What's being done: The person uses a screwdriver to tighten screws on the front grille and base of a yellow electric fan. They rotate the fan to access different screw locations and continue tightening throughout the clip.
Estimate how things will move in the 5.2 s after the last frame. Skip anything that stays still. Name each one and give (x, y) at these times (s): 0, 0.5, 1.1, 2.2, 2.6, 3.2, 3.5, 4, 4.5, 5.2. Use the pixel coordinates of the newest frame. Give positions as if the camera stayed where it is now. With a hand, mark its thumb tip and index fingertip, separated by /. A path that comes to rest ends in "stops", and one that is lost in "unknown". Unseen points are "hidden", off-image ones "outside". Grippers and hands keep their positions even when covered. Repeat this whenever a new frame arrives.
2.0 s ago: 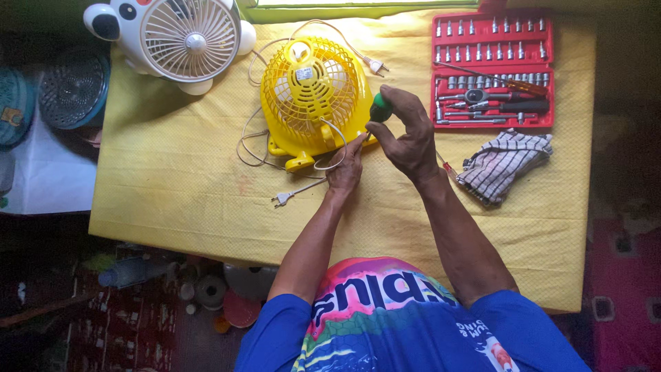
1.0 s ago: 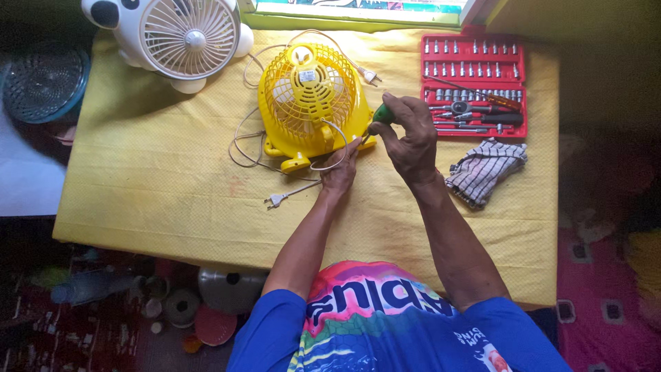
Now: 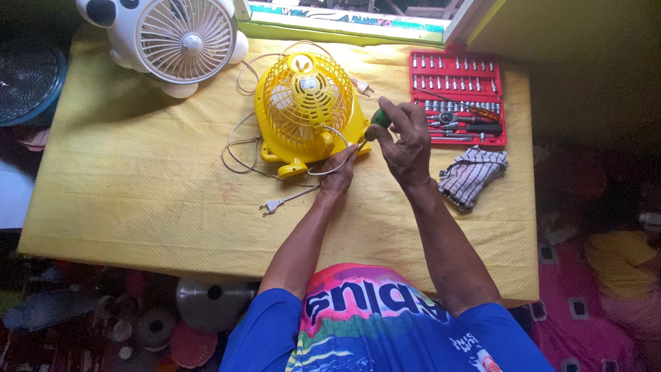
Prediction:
green-handled screwdriver: (377, 123) (378, 123) (379, 120) (396, 106) (393, 104) (389, 106) (385, 109) (375, 117) stops
right hand: (370, 130)/(381, 100) (372, 130)/(382, 97) (378, 121)/(384, 88) (398, 115)/(406, 87) (401, 109)/(411, 81) (393, 113)/(401, 83) (385, 117)/(393, 86) (377, 124)/(383, 92) stops

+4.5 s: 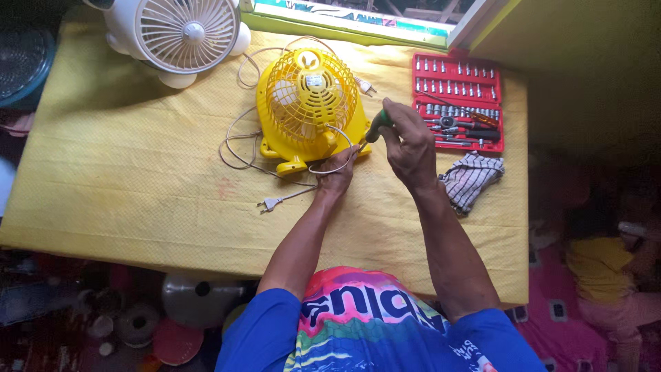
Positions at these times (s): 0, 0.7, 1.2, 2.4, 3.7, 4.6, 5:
left hand: (357, 153)/(357, 146) (357, 150)/(358, 147) (356, 149)/(358, 147) (357, 149)/(358, 144) (363, 153)/(355, 155) (344, 110)/(347, 94) (345, 112)/(346, 95)

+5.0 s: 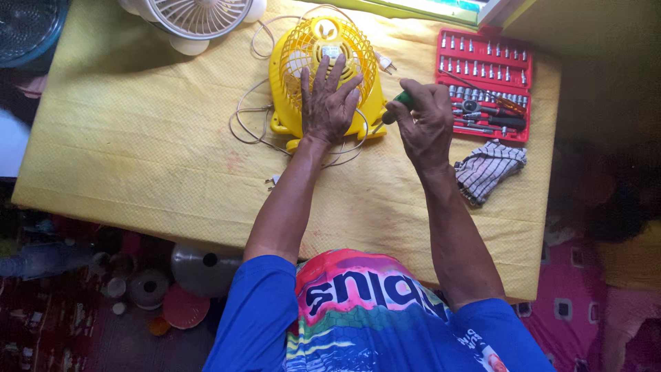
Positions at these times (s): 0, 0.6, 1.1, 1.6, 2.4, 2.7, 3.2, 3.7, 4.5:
right hand: (391, 106)/(403, 81) (393, 106)/(404, 79) (394, 109)/(400, 82) (395, 118)/(400, 80) (385, 110)/(395, 84) (395, 114)/(403, 77) (392, 114)/(404, 82) (388, 113)/(403, 83) (394, 123)/(402, 82)

